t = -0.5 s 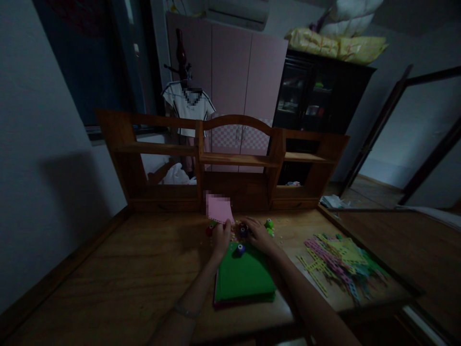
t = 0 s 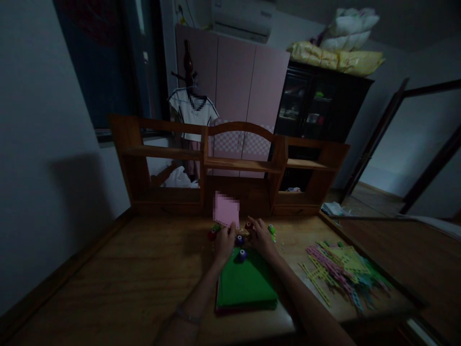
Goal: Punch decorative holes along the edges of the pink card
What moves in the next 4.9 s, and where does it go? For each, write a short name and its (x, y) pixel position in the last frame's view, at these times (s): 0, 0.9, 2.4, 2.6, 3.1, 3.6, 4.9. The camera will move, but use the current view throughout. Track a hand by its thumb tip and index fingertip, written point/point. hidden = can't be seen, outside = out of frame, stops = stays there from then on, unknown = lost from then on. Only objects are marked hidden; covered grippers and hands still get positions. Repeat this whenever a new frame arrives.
pink card: (227, 210) (232, 210) (238, 213) stops
red craft punch: (249, 226) (251, 226) hidden (246, 233) (247, 234) hidden (248, 237)
left hand: (235, 224)/(237, 235) (238, 224)/(239, 235) (241, 227)/(241, 237) (241, 228)/(241, 237) (243, 228)/(242, 239) stops

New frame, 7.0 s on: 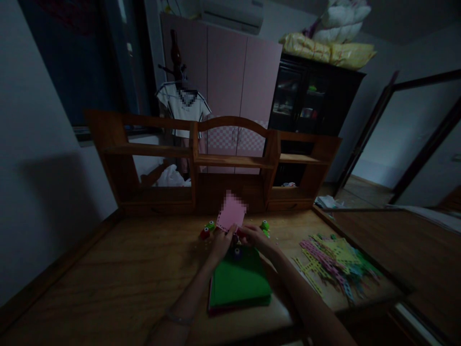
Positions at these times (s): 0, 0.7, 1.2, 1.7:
pink card: (231, 212) (229, 212) (221, 214) (220, 215)
left hand: (236, 225)/(237, 225) (234, 224)/(235, 226) (230, 222)/(232, 226) (232, 224)/(233, 235)
right hand: (241, 228)/(240, 236) (242, 225)/(242, 233) (244, 224)/(243, 231) (247, 218)/(245, 229)

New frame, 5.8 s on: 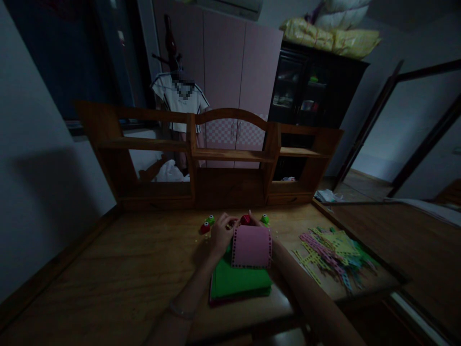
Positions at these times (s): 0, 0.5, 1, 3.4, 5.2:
left hand: (239, 222)/(239, 222) (235, 217)/(238, 217) (229, 215)/(234, 217) (239, 222)/(240, 221) (238, 222)/(240, 220)

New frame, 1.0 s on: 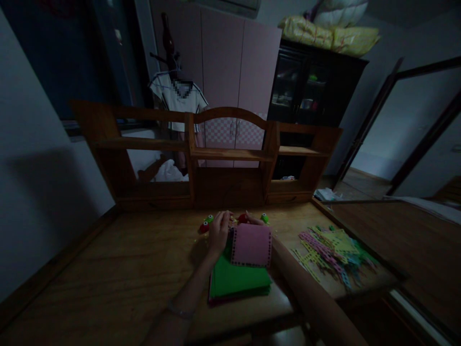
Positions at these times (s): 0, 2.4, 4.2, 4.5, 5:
left hand: (228, 214)/(233, 216) (237, 221)/(239, 220) (237, 222)/(239, 220) (240, 223)/(241, 221) (225, 215)/(228, 213)

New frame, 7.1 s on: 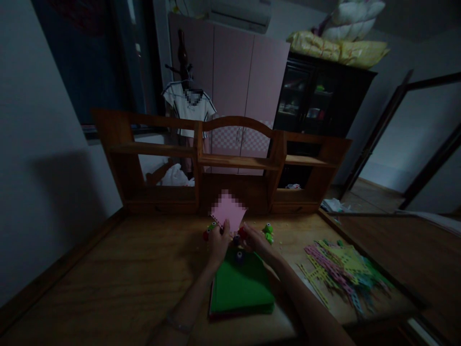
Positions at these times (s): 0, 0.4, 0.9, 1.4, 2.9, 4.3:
pink card: (228, 212) (233, 215) (234, 213) (240, 215) stops

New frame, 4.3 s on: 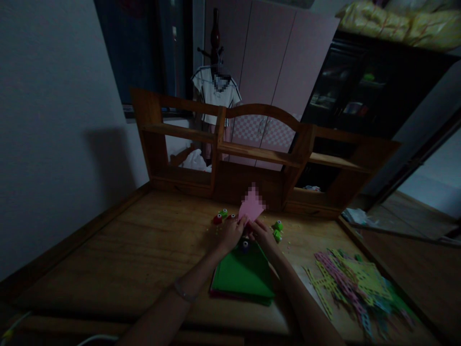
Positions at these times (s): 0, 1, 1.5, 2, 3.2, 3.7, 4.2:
pink card: (251, 205) (245, 206) (241, 201) (241, 201) hidden (203, 195) (237, 204)
red craft punch: (249, 229) (252, 225) (253, 223) (258, 221) hidden hidden (254, 226)
red craft punch: (232, 218) (232, 218) (232, 218) (232, 218) (232, 218) (233, 214) (272, 217)
left hand: (246, 217)/(248, 223) (248, 218)/(249, 226) (242, 213)/(244, 212) (242, 212)/(244, 212) unknown
right hand: (251, 222)/(249, 227) (249, 224)/(248, 227) (255, 220)/(252, 221) (263, 213)/(256, 221) (244, 218)/(245, 216) (235, 214)/(234, 213) (279, 215)/(274, 213)

